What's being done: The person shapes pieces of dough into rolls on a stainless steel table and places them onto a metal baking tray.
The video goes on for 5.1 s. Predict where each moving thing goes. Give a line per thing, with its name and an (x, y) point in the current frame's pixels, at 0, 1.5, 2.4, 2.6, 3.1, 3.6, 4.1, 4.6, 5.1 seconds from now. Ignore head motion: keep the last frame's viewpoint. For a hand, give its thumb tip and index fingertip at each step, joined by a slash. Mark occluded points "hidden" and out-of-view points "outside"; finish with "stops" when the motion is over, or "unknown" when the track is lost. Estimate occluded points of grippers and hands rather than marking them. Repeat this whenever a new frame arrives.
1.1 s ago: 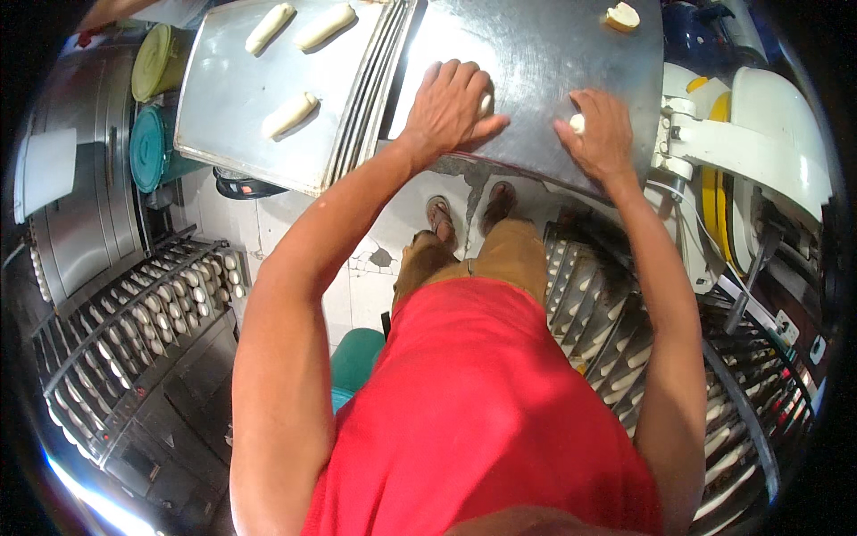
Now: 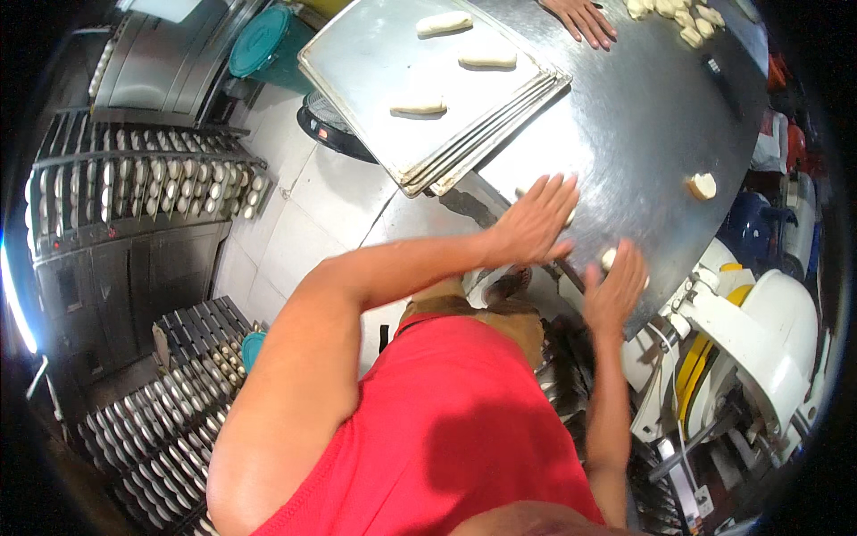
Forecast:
shaped dough roll: (568, 214) (387, 76) (365, 71) stops
shaped dough roll: (617, 263) (636, 221) (330, 45) stops
shaped dough roll: (418, 106) (418, 106) (418, 106) (431, 117) (417, 128) (407, 117) stops
shaped dough roll: (487, 59) (487, 59) (487, 59) (491, 66) (490, 78) stops
left hand: (576, 236)/(575, 184) (384, 85)/(395, 64) (390, 141)/(389, 105) (427, 132)/(438, 95) (419, 146)/(421, 105) (380, 165)/(370, 143) (398, 93)/(387, 52) (526, 206)/(534, 169) (608, 82)/(602, 54)
right hand: (596, 257)/(631, 236) (629, 227)/(639, 211) (457, 43)/(464, 28) (495, 78)/(497, 51) (488, 72)/(498, 47) (450, 39)/(461, 20) (452, 44)/(459, 26) (609, 41)/(629, 32) (627, 16)/(640, 7)

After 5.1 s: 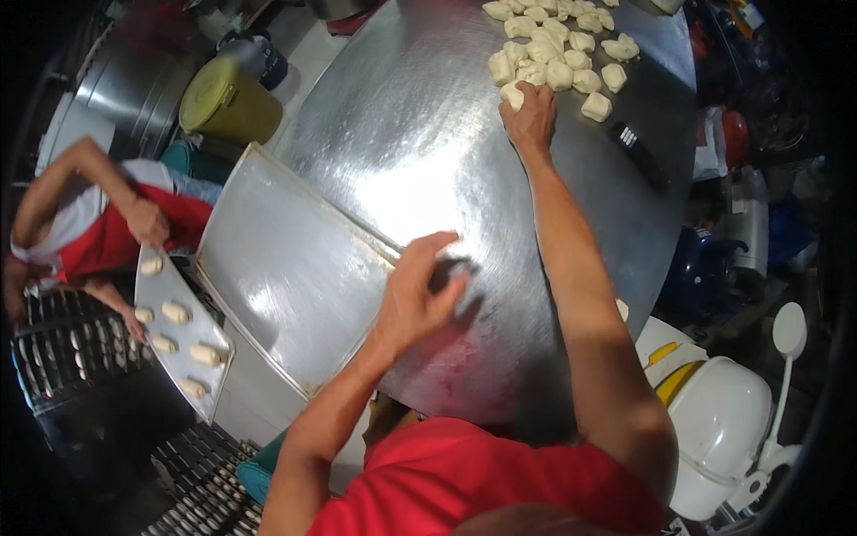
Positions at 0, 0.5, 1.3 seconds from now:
small dough lump: (513, 95) (507, 110) (517, 399)
left hand: (467, 275)/(457, 239) (497, 70)/(480, 73) (445, 395)/(456, 368)
right hand: (507, 104)/(521, 84) (492, 118)/(503, 102) (504, 396)/(529, 372)

